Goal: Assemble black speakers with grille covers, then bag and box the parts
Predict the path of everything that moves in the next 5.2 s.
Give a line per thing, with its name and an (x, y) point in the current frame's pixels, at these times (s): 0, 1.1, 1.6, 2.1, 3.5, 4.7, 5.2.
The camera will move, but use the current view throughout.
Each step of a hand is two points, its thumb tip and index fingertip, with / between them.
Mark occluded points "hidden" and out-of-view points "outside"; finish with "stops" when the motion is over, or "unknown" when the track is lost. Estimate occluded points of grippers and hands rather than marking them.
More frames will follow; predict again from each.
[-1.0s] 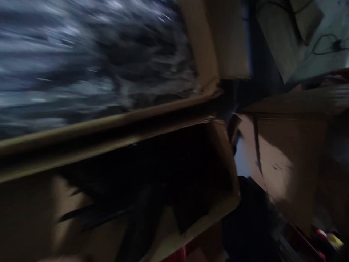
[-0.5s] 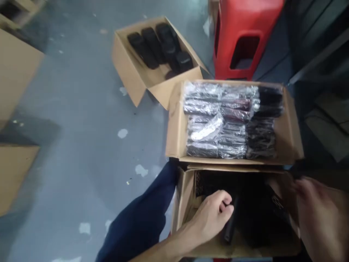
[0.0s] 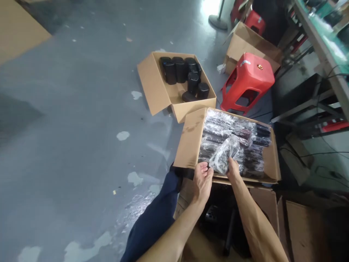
bunch of clear plastic bags: (224, 154) hidden (255, 259) (258, 234) outside (224, 251) (229, 242)

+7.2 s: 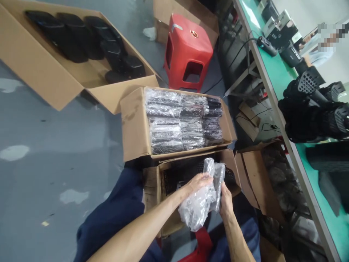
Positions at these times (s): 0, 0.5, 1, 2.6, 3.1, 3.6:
bunch of clear plastic bags: (198, 201) (196, 198) (194, 196) (180, 203) (199, 210) (209, 207)
clear plastic bag: hidden hidden hidden (215, 169) (224, 178) hidden
right hand: (221, 182)/(215, 182) (222, 186)/(219, 185) (225, 186)/(223, 188) (225, 169)/(223, 171) (236, 178)/(237, 182) (226, 193)/(228, 194)

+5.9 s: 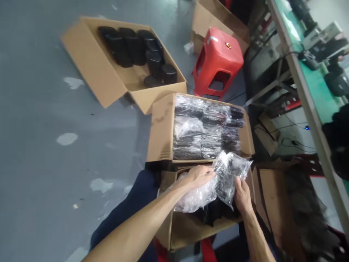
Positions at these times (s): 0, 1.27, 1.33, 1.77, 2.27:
bunch of clear plastic bags: (194, 193) (203, 228) (200, 221) (191, 212) (194, 217)
clear plastic bag: (231, 176) (234, 206) hidden hidden hidden
clear plastic bag: hidden (228, 184) (228, 184) (227, 191) (244, 196)
left hand: (216, 177)/(213, 186) (227, 213)/(226, 210) (217, 211)/(219, 212) (208, 207)/(208, 212) (213, 211)/(211, 214)
right hand: (235, 176)/(230, 177) (228, 222)/(225, 230) (228, 209)/(225, 219) (234, 190)/(233, 192) (258, 200)/(258, 205)

